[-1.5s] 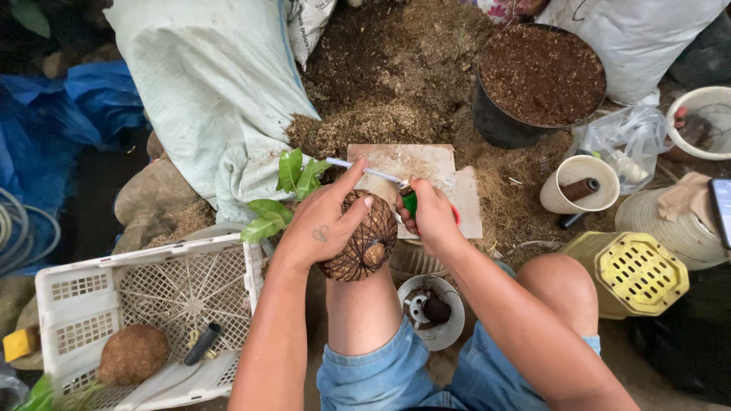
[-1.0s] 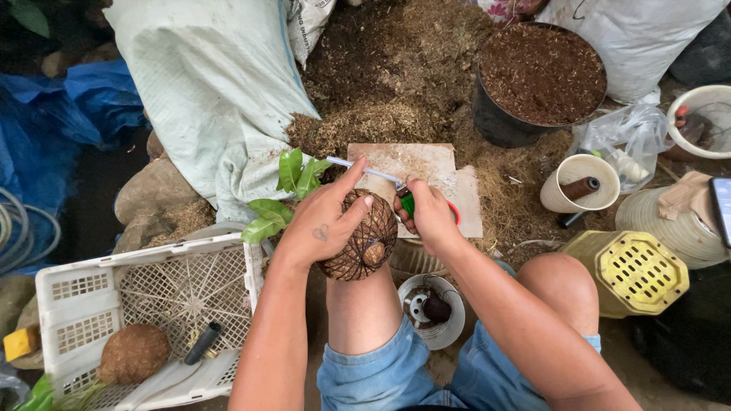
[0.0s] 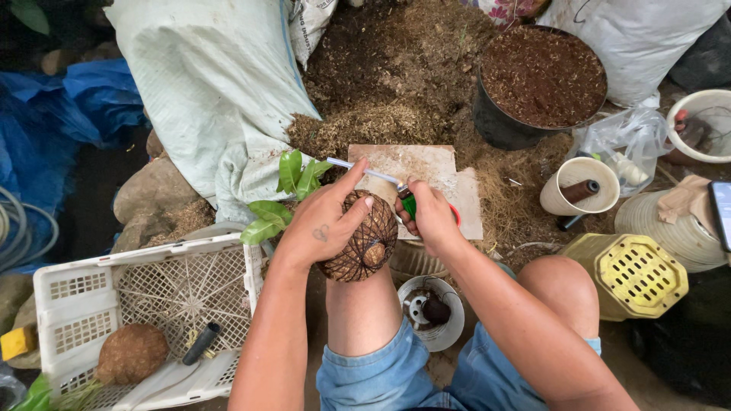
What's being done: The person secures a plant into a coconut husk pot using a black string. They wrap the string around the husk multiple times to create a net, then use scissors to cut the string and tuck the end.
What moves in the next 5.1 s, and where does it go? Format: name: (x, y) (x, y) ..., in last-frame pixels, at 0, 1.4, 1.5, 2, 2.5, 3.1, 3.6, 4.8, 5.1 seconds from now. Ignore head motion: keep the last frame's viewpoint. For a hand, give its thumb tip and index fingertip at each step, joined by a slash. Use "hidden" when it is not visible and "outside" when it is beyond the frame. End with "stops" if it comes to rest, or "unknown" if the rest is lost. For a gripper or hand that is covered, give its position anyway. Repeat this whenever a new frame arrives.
green lighter: (409, 203) (398, 161) (393, 165) (469, 204) (420, 249) (407, 269) (398, 282) (402, 275) (403, 275)
thin translucent glue stick: (365, 170) (358, 168) (359, 167) (456, 194) (409, 234) (399, 250) (397, 260) stops
left hand: (368, 202)/(361, 160) (379, 210)/(374, 163) (380, 212)/(375, 163) (371, 192)/(369, 145) (376, 185)/(375, 147) stops
right hand: (414, 180)/(402, 204) (388, 184)/(409, 175) (388, 185)/(399, 179) (429, 203)/(433, 197) (390, 238)/(390, 231) (386, 248)/(382, 239) (391, 260)/(378, 243) (389, 250)/(379, 241) (390, 251)/(378, 239)

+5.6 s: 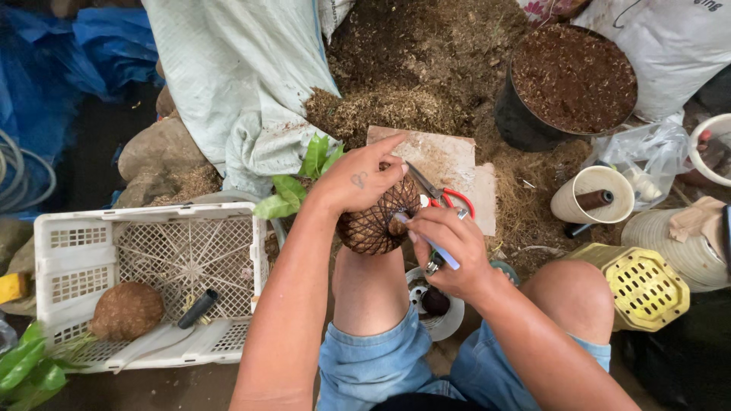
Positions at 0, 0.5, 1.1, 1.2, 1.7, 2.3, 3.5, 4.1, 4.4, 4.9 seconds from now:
string-netted coconut husk ball with plant: (377, 215) (377, 215) (379, 215) (378, 215) (367, 220) (337, 231) (384, 237) (381, 254) (418, 233) (455, 212)
green lighter: (434, 263) (434, 260) (456, 222) (462, 221) outside (632, 305) (663, 308) stops
thin translucent glue stick: (428, 240) (431, 238) (438, 214) (452, 203) outside (641, 293) hidden (642, 303) stops
left hand: (403, 170)/(405, 131) (404, 170)/(404, 132) (405, 170)/(403, 134) (403, 171)/(402, 134) (377, 182)/(374, 146) (325, 204)/(329, 162) (387, 234)/(385, 179) (360, 272)/(335, 224) (403, 267)/(376, 187) (432, 212)/(415, 166)
right hand: (417, 232)/(414, 224) (422, 233)/(416, 221) (427, 220)/(426, 219) (447, 208)/(441, 216) (706, 196)/(710, 195) (610, 303)/(629, 311) (523, 196)/(506, 192) (422, 242)/(399, 209) (463, 242)/(450, 178) (497, 177)/(490, 179)

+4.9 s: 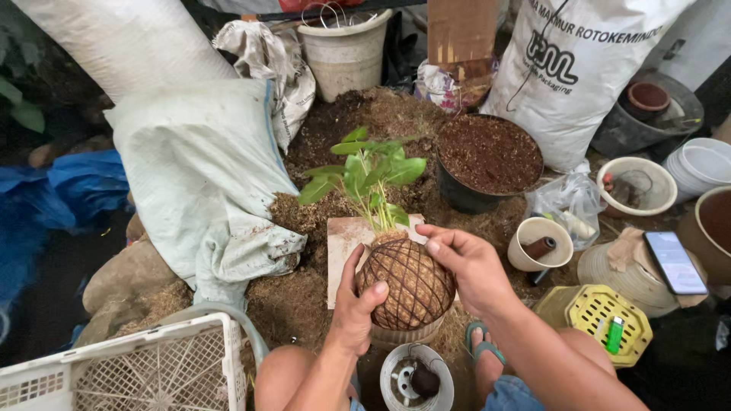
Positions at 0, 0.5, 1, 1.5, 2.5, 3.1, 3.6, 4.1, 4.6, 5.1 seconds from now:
string-netted coconut husk ball with plant: (405, 282) (399, 276) (448, 260) (421, 231) (417, 231) (421, 247) (426, 247) (446, 252) (426, 241) (445, 228)
left hand: (381, 288)/(365, 246) (380, 284)/(357, 240) (420, 227)/(406, 201) (368, 204)/(405, 202) (357, 222)/(389, 207) (370, 234)/(363, 188) (377, 234)/(386, 211) (440, 271)/(395, 218) (408, 237)/(384, 204) (434, 260)/(394, 202)
right hand: (435, 245)/(430, 248) (457, 228)/(425, 234) (479, 213)/(433, 217) (454, 265)/(462, 194) (432, 272)/(460, 198) (488, 223)/(432, 218) (500, 209)/(443, 208) (492, 207)/(443, 207) (477, 206)/(431, 208) (480, 207)/(436, 199)

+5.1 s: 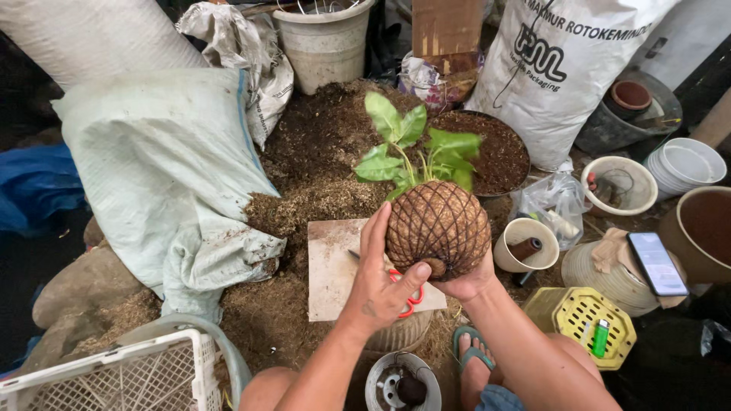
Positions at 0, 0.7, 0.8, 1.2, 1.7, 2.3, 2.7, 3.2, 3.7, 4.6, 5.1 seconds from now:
string-netted coconut husk ball with plant: (437, 231) (440, 233) (441, 235) (452, 238) (424, 256) (474, 237) (481, 239) (392, 219) (134, 394) (225, 388) (233, 384)
left hand: (429, 268)/(384, 204) (445, 292)/(382, 223) (447, 294)/(384, 226) (428, 320)/(377, 210) (410, 280)/(378, 222) (434, 270)/(391, 219) (443, 245)/(418, 216) (303, 224)/(315, 190) outside (204, 392)/(167, 405) (219, 393)/(183, 396)
right hand: (473, 207)/(427, 199) (478, 211)/(433, 202) (486, 208)/(435, 201) (512, 207)/(455, 197) (483, 211)/(434, 201) (493, 195)/(458, 188) (472, 215)/(460, 217) unknown

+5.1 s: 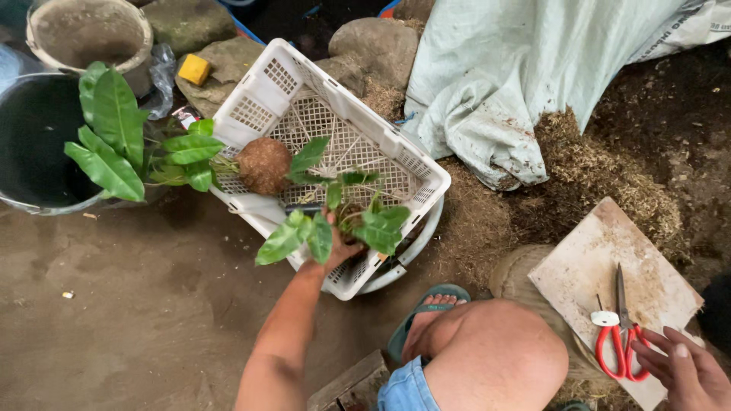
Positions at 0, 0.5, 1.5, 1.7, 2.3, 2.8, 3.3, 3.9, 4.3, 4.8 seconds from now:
string-netted coconut husk ball with plant: (351, 231) (344, 232) (332, 270) stops
plain coconut husk ball with plant: (265, 166) (265, 166) (297, 143) (293, 144) (288, 107) outside outside outside outside outside
left hand: (362, 238)/(340, 211) (334, 238)/(311, 219) (282, 156)/(259, 147) (261, 154)/(263, 146) (274, 117)/(264, 108) (507, 305)/(530, 259) outside/(696, 322) outside/(722, 328) (711, 386)/(705, 342) outside
right hand: (679, 343)/(673, 335) (645, 340)/(645, 329) (615, 334)/(619, 331) (612, 338)/(617, 336) (628, 353)/(636, 342) (635, 364)/(565, 312) outside outside outside outside

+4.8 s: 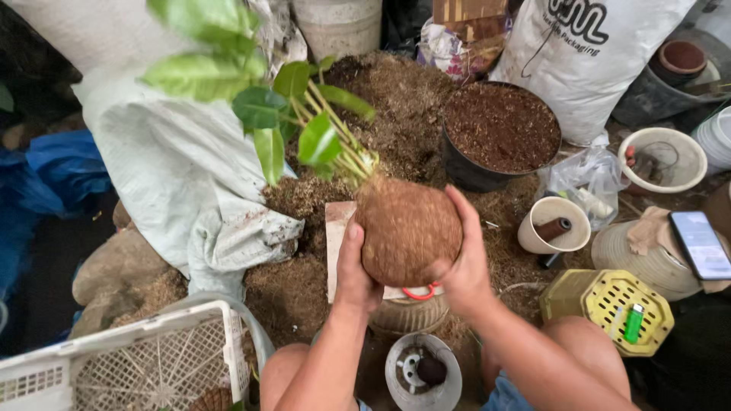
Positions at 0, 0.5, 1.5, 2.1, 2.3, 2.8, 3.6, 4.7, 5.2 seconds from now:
plain coconut husk ball with plant: (408, 233) (413, 230) (409, 243) (405, 248) (402, 246) (429, 252) (414, 255) (394, 244) (392, 242)
left hand: (353, 225)/(379, 199) (355, 241)/(348, 205) (368, 236)/(360, 215) (344, 229)/(387, 217) (349, 235)/(380, 215) (351, 232)/(386, 219) (366, 235)/(391, 223) (381, 245)/(362, 216) (354, 226)/(350, 201)
right hand: (437, 263)/(451, 190) (472, 209)/(436, 194) (469, 203)/(434, 195) (449, 201)/(424, 198) (426, 233)/(424, 196) (445, 241)/(425, 198) (401, 258)/(425, 193) (439, 223)/(421, 202) (421, 232)/(423, 197)

